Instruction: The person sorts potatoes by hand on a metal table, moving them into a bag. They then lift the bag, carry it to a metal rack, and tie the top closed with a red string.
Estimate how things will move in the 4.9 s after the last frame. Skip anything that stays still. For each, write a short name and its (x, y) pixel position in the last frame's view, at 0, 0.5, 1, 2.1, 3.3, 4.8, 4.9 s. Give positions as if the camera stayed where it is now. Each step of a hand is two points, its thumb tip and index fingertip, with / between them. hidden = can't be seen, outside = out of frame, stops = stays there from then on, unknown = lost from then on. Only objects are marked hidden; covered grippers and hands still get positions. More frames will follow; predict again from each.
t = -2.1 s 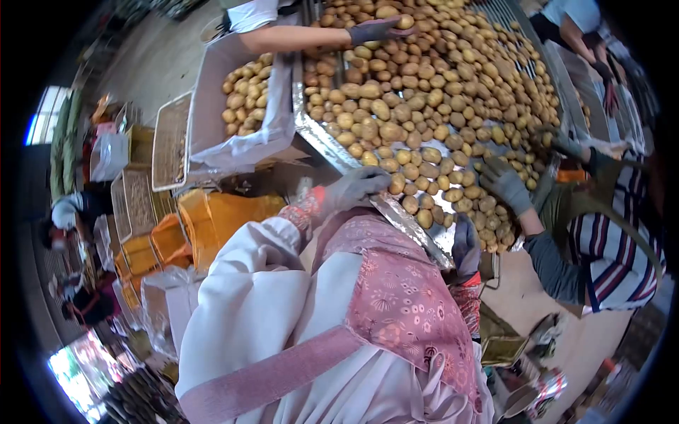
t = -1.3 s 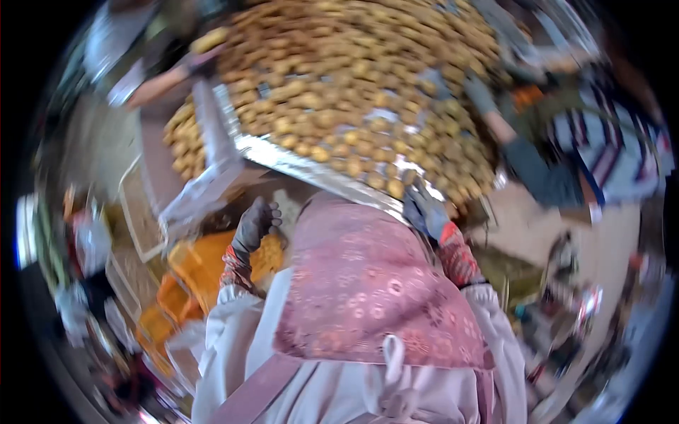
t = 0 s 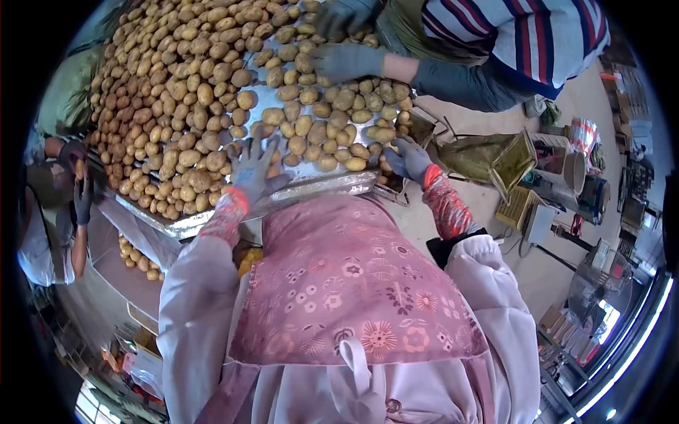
left hand: (287, 175)/(275, 133) (271, 155)/(261, 129) (272, 152)/(269, 139) (309, 163)/(308, 120) (297, 171)/(301, 133) (385, 155)/(388, 125) (401, 151)/(402, 122)
right hand: (385, 151)/(389, 139) (373, 158)/(375, 135) (365, 160)/(367, 136) (381, 150)/(388, 130) (321, 166)/(322, 141) (424, 196)/(434, 176) (438, 197)/(445, 179)

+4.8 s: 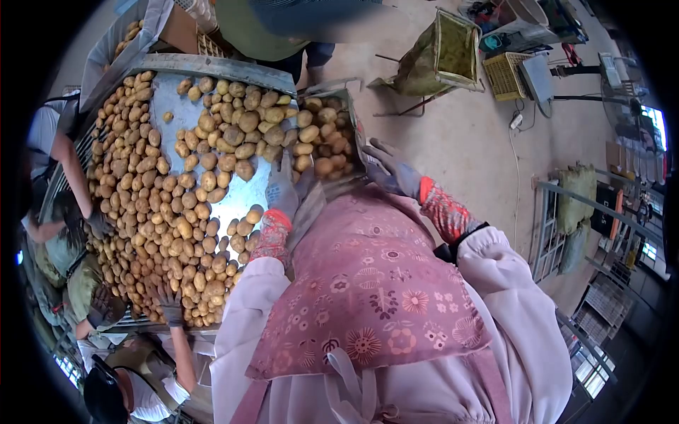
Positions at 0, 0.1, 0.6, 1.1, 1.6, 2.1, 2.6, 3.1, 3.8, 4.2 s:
woven sack of potatoes: (329, 138) (329, 138) (329, 134) (333, 138) (332, 139) (342, 146) (407, 204) (462, 213) (464, 223) (462, 214)
metal sack holder stand: (354, 127) (354, 127) (324, 98) (351, 136) (355, 143) (365, 149) (409, 186) (452, 197) (468, 217) (463, 206)
left hand: (309, 169)/(289, 145) (311, 158)/(290, 136) (359, 194)/(342, 192) (343, 185)/(355, 177) (347, 189)/(361, 186) (355, 193)/(369, 192) (421, 241)/(429, 237) (494, 233)/(500, 223) (501, 238)/(502, 231) (487, 235)/(490, 230)
right hand: (374, 168)/(367, 144) (388, 158)/(381, 137) (333, 85)/(327, 71) (332, 92)/(333, 91) (331, 86)/(336, 86) (353, 103)/(353, 92) (429, 166)/(431, 172) (458, 187)/(458, 184) (454, 191)/(446, 182) (441, 199)/(434, 195)

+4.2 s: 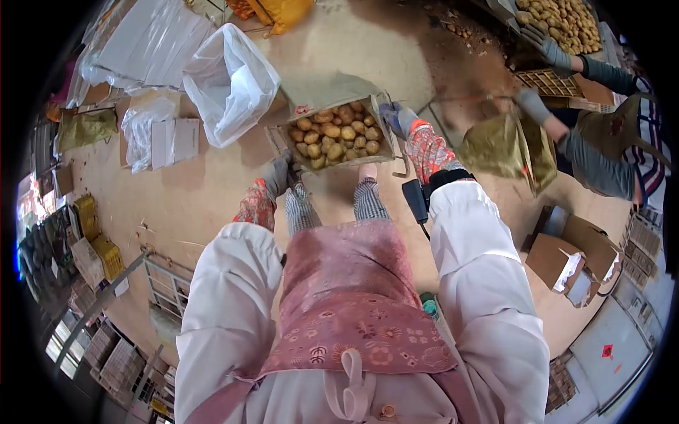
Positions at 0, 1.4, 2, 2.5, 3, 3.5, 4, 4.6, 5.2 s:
woven sack of potatoes: (334, 129) (343, 168) (339, 157) (347, 160) (356, 144) (325, 181) (323, 160) (338, 193) (333, 201)
metal sack holder stand: (339, 140) (352, 159) (350, 165) (368, 152) (305, 185) stops
left hand: (291, 147)/(295, 154) (319, 206)/(317, 204) (339, 210)/(330, 219) (343, 197)/(357, 191) (367, 182)/(367, 182) (350, 198)/(350, 195) (381, 188)/(371, 181) (358, 199)/(367, 195) (368, 215)/(375, 216)
right hand: (381, 107)/(384, 105) (393, 159)/(399, 149) (412, 168)/(412, 163) (411, 183)/(409, 181) (357, 176)/(374, 180) (346, 225)/(345, 218) (352, 211)/(349, 202) (308, 234)/(294, 233) (318, 184)/(298, 173)

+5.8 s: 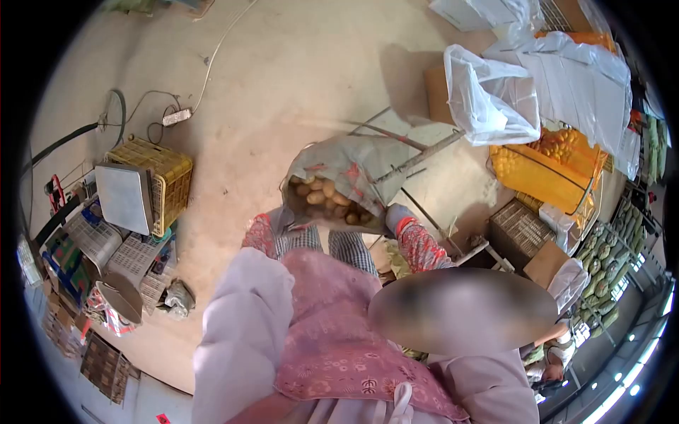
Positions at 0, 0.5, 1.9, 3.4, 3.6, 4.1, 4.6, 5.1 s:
woven sack of potatoes: (337, 185) (346, 202) (185, 105) hidden hidden hidden hidden hidden
red string: (352, 172) (352, 172) hidden hidden hidden outside outside outside
right hand: (384, 219)/(389, 214) (390, 230)/(396, 225) (259, 92)/(266, 99) unknown

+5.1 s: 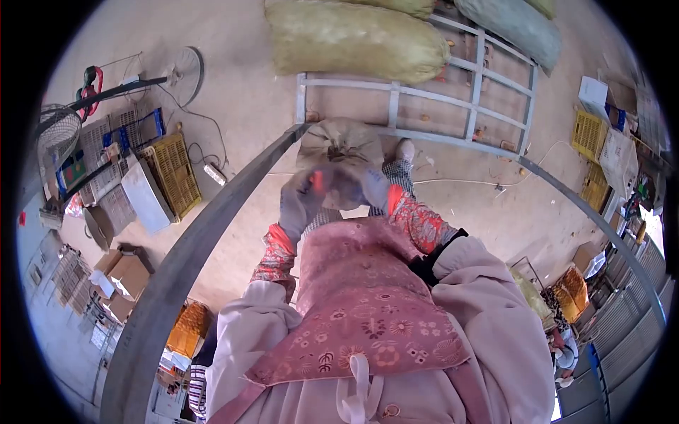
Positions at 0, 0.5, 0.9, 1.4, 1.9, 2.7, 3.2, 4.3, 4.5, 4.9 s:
red string: (318, 181) (323, 182) (345, 174) (339, 140) (337, 156) (333, 149) (321, 158) (341, 161) (322, 168) (316, 161)
left hand: (324, 174)/(323, 167) (325, 167)/(341, 141) (331, 158)/(336, 146) (331, 155)/(341, 144) (336, 149)/(339, 143) (307, 133)/(317, 131) (278, 140)/(286, 146) (340, 180)/(342, 173) (323, 166)/(330, 168) (321, 158)/(320, 144)
right hand: (343, 181)/(331, 160) (329, 178)/(323, 178) (345, 169)/(339, 163) (348, 165)/(337, 155) (350, 169)/(338, 167) (367, 163)/(364, 157) (356, 147)/(350, 147) (343, 161)/(336, 142) (336, 174)/(317, 153) (332, 171)/(323, 161)

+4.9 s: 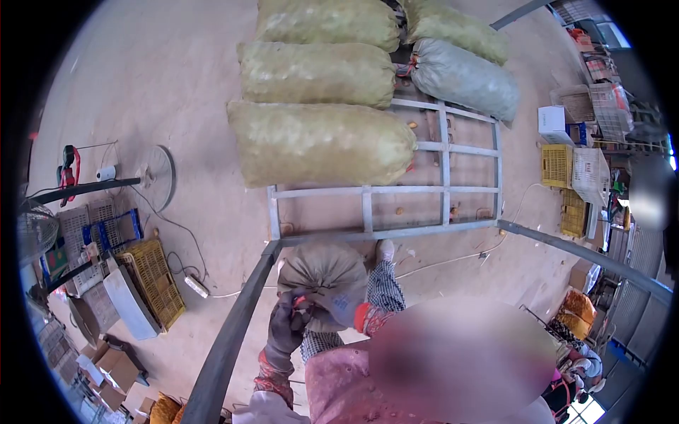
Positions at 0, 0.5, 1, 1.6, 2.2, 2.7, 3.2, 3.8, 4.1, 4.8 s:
red string: (300, 301) (290, 289) (317, 306) (316, 290) (325, 272) (329, 276) (329, 282) (311, 271) (316, 280) (319, 274)
left hand: (306, 307)/(302, 289) (283, 289)/(288, 281) (302, 315)/(306, 313) (294, 304)/(298, 295) (316, 268)/(320, 255) (322, 279)/(322, 279) (315, 280)/(317, 268) (308, 273)/(309, 267) (299, 268)/(312, 271) (315, 284)/(313, 273)
right hand: (318, 304)/(307, 294) (320, 294)/(313, 288) (326, 268)/(317, 284) (329, 289)/(332, 281) (322, 287)/(323, 279) (333, 284)/(340, 269) (339, 294)/(341, 283) (310, 287)/(316, 268) (321, 277)/(318, 275) (325, 272)/(319, 266)

